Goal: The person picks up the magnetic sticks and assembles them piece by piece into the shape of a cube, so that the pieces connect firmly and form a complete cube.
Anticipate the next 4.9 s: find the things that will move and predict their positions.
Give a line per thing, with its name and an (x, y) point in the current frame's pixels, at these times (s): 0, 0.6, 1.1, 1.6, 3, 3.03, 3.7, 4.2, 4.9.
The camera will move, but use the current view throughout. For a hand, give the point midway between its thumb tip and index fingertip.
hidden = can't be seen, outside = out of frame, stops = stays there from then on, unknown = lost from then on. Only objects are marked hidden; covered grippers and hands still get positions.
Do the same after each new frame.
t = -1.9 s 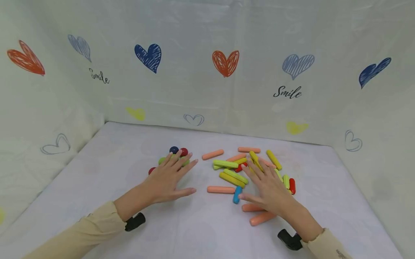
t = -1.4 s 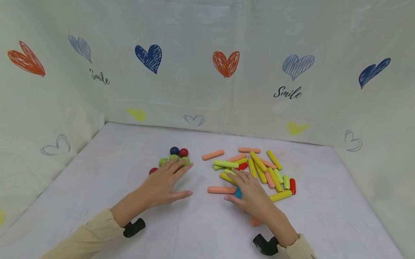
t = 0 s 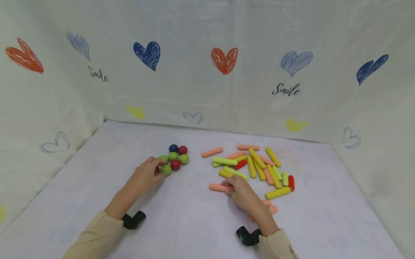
green magnetic ball: (166, 170) (166, 169) (171, 172) (186, 185) (196, 192) stops
long pink magnetic stick: (222, 189) (222, 188) (222, 188) (222, 188) (219, 191) (219, 191) (213, 195) stops
left hand: (160, 171) (163, 171) (167, 175) (183, 189) (194, 195) stops
right hand: (222, 192) (221, 191) (222, 191) (221, 191) (221, 195) (221, 196) (216, 198) (215, 196) (195, 153)

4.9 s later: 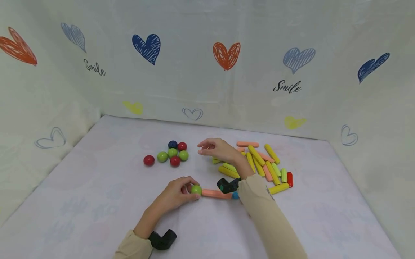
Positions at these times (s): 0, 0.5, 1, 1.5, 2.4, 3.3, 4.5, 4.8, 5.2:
green magnetic ball: (184, 155) (183, 155) (183, 155) (185, 156) (230, 177) (235, 192) (236, 197) stops
right hand: (196, 151) (184, 154) (181, 155) (181, 157) (226, 179) (233, 193) (233, 198) (246, 192) (264, 204)

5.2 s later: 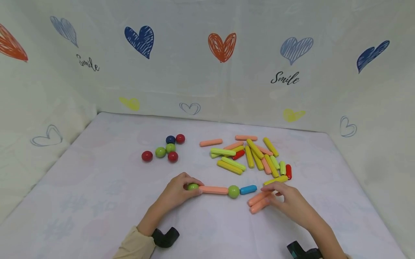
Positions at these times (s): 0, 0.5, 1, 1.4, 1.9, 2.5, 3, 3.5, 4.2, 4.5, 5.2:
green magnetic ball: (193, 188) (193, 188) (193, 187) (193, 187) (189, 189) (184, 192) (184, 197) (186, 203) stops
long pink magnetic stick: (213, 190) (213, 190) (213, 190) (213, 190) (209, 191) (206, 195) (206, 198) (209, 200) stops
green magnetic ball: (233, 191) (233, 191) (233, 191) (233, 191) (230, 192) (226, 195) stops
long pink magnetic stick: (261, 205) (262, 205) (263, 204) (262, 192) (242, 172) (226, 173) (222, 176) stops
red magnetic ball: (172, 157) (172, 157) (172, 157) (172, 157) (172, 157) (172, 157) (172, 157) (172, 157) (173, 156) (173, 156) (192, 158)
left hand: (200, 191) (200, 191) (200, 191) (200, 191) (195, 193) (192, 198) (191, 203) (187, 190) (170, 157) (171, 157) (190, 158)
right hand: (262, 198) (265, 204) (265, 206) (261, 197) (239, 179) (224, 178) (220, 181) stops

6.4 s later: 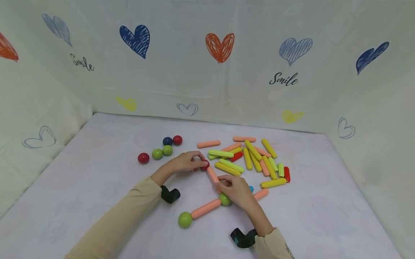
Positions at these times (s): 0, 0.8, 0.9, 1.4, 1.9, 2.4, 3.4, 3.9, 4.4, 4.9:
green magnetic ball: (185, 220) (185, 220) (185, 220) (186, 220) (181, 216) (180, 214) (180, 214) (178, 213) (171, 204) (169, 200)
long pink magnetic stick: (206, 209) (206, 209) (206, 209) (206, 209) (202, 208) (201, 207) (201, 207) (200, 207) (194, 206) (190, 205)
green magnetic ball: (226, 200) (226, 200) (226, 200) (226, 200) (224, 200) (222, 200) (223, 201) (221, 201) (216, 208) (212, 211)
long pink magnetic stick: (215, 180) (215, 180) (215, 179) (214, 179) (214, 181) (214, 181) (214, 181) (214, 181) (215, 186) (214, 189)
red magnetic ball: (204, 165) (207, 164) (207, 164) (207, 164) (207, 164) (207, 164) (207, 164) (207, 164) (214, 169) hidden
long yellow magnetic stick: (228, 169) (228, 169) (228, 169) (228, 169) (228, 169) (227, 169) (208, 147) (196, 154) (197, 159) (197, 166)
left hand: (204, 164) (194, 181) (191, 194) (184, 225) (180, 220) (179, 218) (179, 216) (176, 215) (170, 205) (168, 200)
right hand: (215, 183) (214, 184) (215, 183) (214, 184) (225, 170) (231, 174) (204, 144) (185, 152) (190, 159) (195, 168)

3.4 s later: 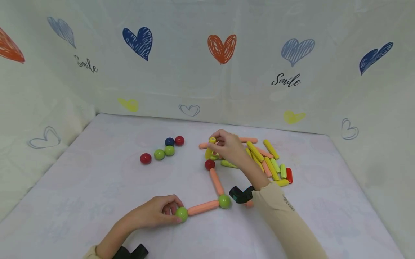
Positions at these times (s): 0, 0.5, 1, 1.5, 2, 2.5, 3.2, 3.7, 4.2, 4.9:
green magnetic ball: (182, 214) (180, 214) (173, 205) (171, 200) stops
long pink magnetic stick: (203, 208) (202, 208) (195, 207) (192, 206) stops
green magnetic ball: (224, 201) (223, 202) (217, 209) (213, 211) stops
long pink magnetic stick: (217, 182) (217, 182) (216, 187) (216, 190) stops
long yellow magnetic stick: (210, 148) (198, 155) (198, 160) (199, 166) stops
red magnetic ball: (146, 158) (146, 158) (146, 158) (146, 158) (146, 158) (146, 158) (146, 159) (155, 157) (176, 161) (182, 163)
left hand: (180, 217) (178, 216) (172, 206) (170, 200) (169, 199) (157, 159) (147, 159) (155, 158) (174, 159) (180, 161)
right hand: (206, 145) (187, 153) (192, 160) (196, 168) stops

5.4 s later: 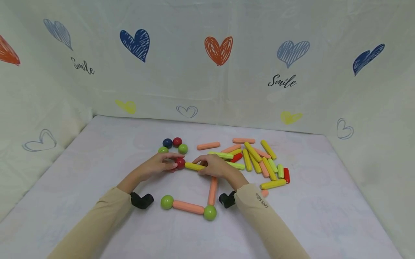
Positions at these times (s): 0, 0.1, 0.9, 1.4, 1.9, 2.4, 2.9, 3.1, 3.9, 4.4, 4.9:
green magnetic ball: (167, 202) (167, 202) (167, 202) (167, 202) (167, 202) (167, 202) (167, 202) (167, 202) (167, 202) (174, 206) (180, 209)
long pink magnetic stick: (188, 207) (188, 207) (188, 207) (188, 207) (188, 207) (188, 207) (188, 207) (188, 207) (188, 207) (195, 209) (201, 210)
long pink magnetic stick: (213, 191) (213, 191) (213, 191) (213, 191) (213, 191) (213, 191) (213, 191) (213, 191) (213, 191) (218, 188) (223, 189)
long yellow magnetic stick: (273, 184) (273, 184) (273, 184) (273, 184) (274, 185) (265, 170) (209, 184) (191, 185) (175, 180) (178, 184) (181, 187)
right hand: (193, 170) (194, 169) (258, 167) (273, 186) (272, 189) (263, 174) (206, 186) (188, 186) (170, 181) (173, 189) (178, 189)

